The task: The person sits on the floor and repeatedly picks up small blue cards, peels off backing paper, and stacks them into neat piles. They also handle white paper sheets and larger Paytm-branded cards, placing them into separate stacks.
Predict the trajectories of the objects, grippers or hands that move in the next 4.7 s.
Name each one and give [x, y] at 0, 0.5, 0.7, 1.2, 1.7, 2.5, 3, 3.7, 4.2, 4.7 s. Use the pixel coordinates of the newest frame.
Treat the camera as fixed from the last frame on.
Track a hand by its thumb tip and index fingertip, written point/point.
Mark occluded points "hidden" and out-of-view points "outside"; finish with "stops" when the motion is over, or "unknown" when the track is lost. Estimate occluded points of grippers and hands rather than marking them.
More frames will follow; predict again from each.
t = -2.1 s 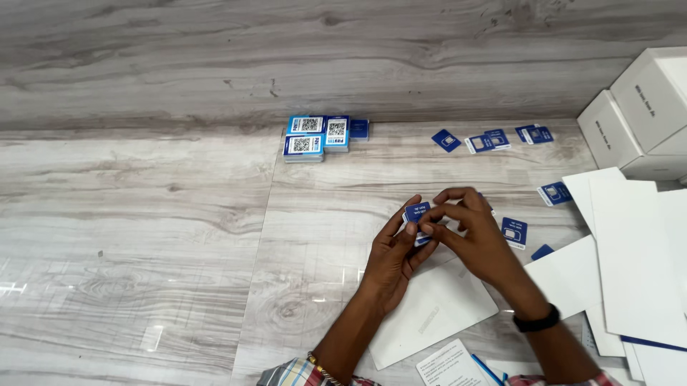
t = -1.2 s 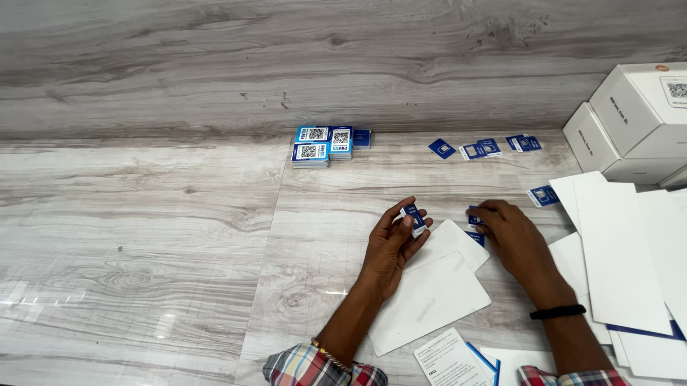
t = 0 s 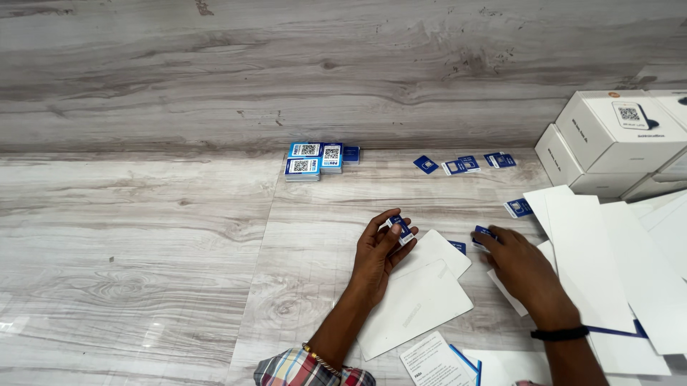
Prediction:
stack of small blue SIM cards: [400, 228] [399, 229] [399, 231] [399, 231] [401, 231] [416, 240] [409, 234] [393, 224] [386, 222] [387, 225]
small blue SIM card: [453, 167] [453, 167] [453, 167] [453, 167] [453, 167] [453, 167] [453, 167] [447, 176] [406, 194] hidden
left hand: [399, 227]/[399, 214] [397, 227]/[397, 212] [396, 227]/[396, 213] [398, 228]/[398, 214] [400, 227]/[402, 213] [411, 233]/[421, 224] [401, 226]/[410, 216] [382, 218]/[391, 207] [383, 220]/[385, 205] [375, 217]/[385, 208]
right hand: [482, 258]/[476, 236] [483, 256]/[477, 238] [484, 260]/[469, 233] [479, 251]/[478, 233] [479, 226]/[481, 213] [465, 223]/[477, 190] [453, 207]/[464, 177] [451, 185]/[457, 162] [417, 205]/[415, 191] [411, 191]/[410, 191]

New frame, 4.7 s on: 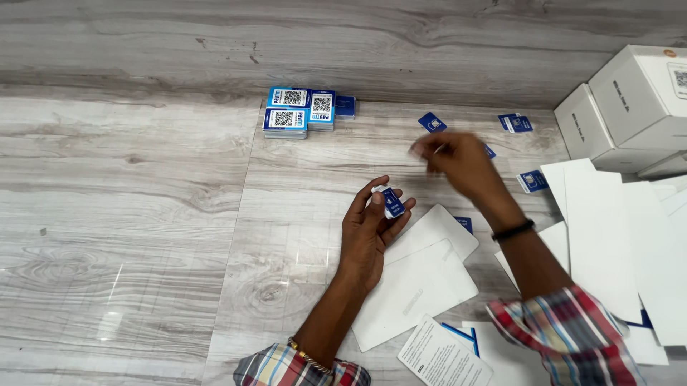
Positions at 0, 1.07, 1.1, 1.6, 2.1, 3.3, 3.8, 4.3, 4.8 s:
stack of small blue SIM cards: [390, 202] [417, 210] [419, 212] [407, 210] [398, 206] [384, 209] [400, 223] [419, 236] [415, 228]
small blue SIM card: [518, 243] [518, 243] [518, 243] [518, 243] hidden hidden [491, 230] hidden hidden
small blue SIM card: [488, 152] [488, 152] [488, 152] [488, 152] [492, 163] [487, 203] hidden hidden hidden
small blue SIM card: [432, 123] [428, 214] [427, 215] [413, 215] hidden hidden hidden hidden hidden
left hand: [377, 192]/[388, 179] [411, 207]/[415, 186] [412, 208]/[417, 187] [394, 199]/[405, 182] [380, 197]/[397, 182] [361, 191]/[387, 182] [387, 203]/[405, 190] [407, 215]/[422, 205] [424, 225]/[422, 199]
right hand: [418, 158]/[415, 157] [422, 224]/[429, 213] [422, 226]/[428, 214] [419, 237]/[412, 218] [474, 163]/[477, 149] [485, 208]/[484, 197] [494, 230]/[492, 212] [475, 234]/[476, 210] [479, 228]/[479, 213]

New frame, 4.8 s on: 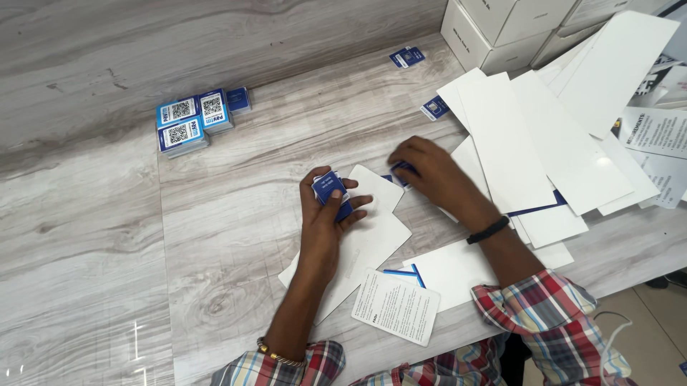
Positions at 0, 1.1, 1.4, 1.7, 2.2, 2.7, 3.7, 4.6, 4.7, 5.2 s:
stack of small blue SIM cards: [332, 195] [322, 197] [307, 192] [333, 203] [342, 211] [352, 198] [361, 215] [314, 143] [294, 115] [229, 93]
small blue SIM card: [395, 178] [389, 180] [399, 178] [363, 194] [341, 212] hidden hidden hidden hidden hidden
left hand: [338, 189]/[331, 166] [320, 214]/[344, 197] [318, 199]/[330, 180] [318, 189]/[337, 174] [315, 195]/[342, 182] [339, 201]/[348, 162] [341, 207]/[370, 198] [298, 149]/[289, 135] [255, 129]/[228, 109] [215, 122]/[185, 109]
right hand: [397, 173]/[393, 160] [391, 197]/[388, 167] [393, 186]/[400, 161] [367, 199]/[352, 176] [348, 242]/[344, 213] [357, 228]/[357, 201] [368, 237]/[377, 222] [323, 170]/[331, 155] [301, 138]/[309, 125] [237, 112]/[236, 95]

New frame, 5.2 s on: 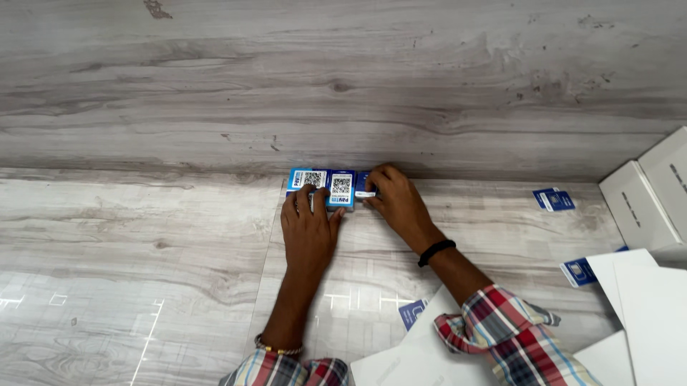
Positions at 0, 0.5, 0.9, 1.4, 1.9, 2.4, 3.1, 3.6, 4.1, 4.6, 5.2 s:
left hand: [344, 210]/[323, 190] [339, 211]/[322, 192] [338, 209]/[322, 191] [339, 210]/[327, 190] [342, 210]/[318, 188] [340, 208]/[314, 186] [340, 209]/[314, 187] [336, 208]/[306, 185] [325, 212]/[297, 183] stops

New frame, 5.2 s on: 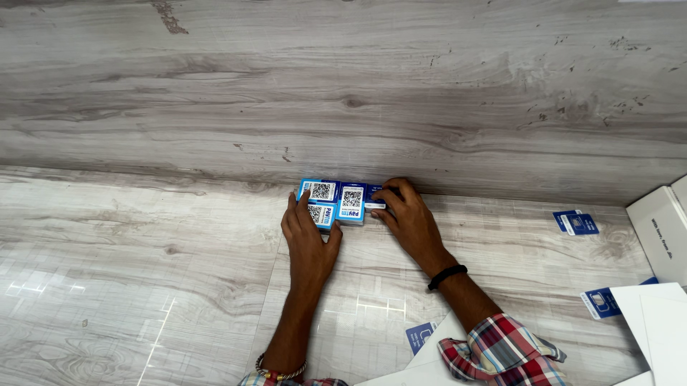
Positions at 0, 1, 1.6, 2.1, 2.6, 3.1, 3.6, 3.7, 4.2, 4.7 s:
small blue SIM card: [600, 302] [600, 302] [600, 302] [600, 302] [600, 302] [621, 299] [606, 286] [615, 285] [557, 285] [548, 283]
small blue SIM card: hidden hidden hidden hidden hidden [660, 284] [660, 284] [660, 284] [564, 262] [549, 263]
bunch of white paper sheets: [662, 341] [662, 341] [662, 341] [662, 341] outside outside outside outside outside outside
left hand: [336, 225]/[304, 194] [337, 229]/[306, 192] [336, 229]/[305, 192] [339, 227]/[303, 188] [379, 239]/[394, 235] [619, 319]/[626, 282] [595, 276]/[605, 268] [609, 281]/[629, 268] [571, 290]/[563, 260] [555, 304]/[565, 257]
right hand: [371, 215]/[376, 199] [369, 216]/[374, 196] [369, 217]/[374, 195] [402, 240]/[411, 197] [600, 326]/[685, 289] outside outside outside outside [584, 226]/[579, 203]

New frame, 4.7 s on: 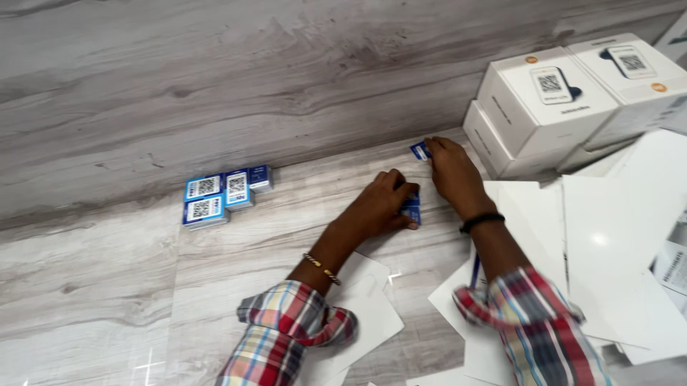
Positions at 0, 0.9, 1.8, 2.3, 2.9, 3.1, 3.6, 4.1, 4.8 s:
small blue SIM card: [411, 214] [411, 209] [414, 222] [413, 221] [411, 229] [412, 227] [411, 227] [409, 228] [406, 216]
small bunch of blue SIM cards: [423, 150] [428, 203] hidden hidden hidden [422, 219] [429, 217] [436, 214] [435, 215]
left hand: [417, 230]/[418, 189] [421, 231]/[421, 177] [408, 232]/[402, 201] [407, 233]/[391, 203] [405, 238]/[394, 211] [405, 237]/[396, 206] [404, 238]/[395, 207] [404, 239]/[393, 208] [404, 227]/[396, 196]
right hand: [432, 160]/[424, 141] [418, 207]/[424, 171] [411, 221]/[406, 189] [415, 209]/[408, 188] [418, 210]/[411, 196] [414, 210]/[411, 200] [422, 208]/[426, 195] [422, 205]/[427, 197] [414, 206]/[421, 200]

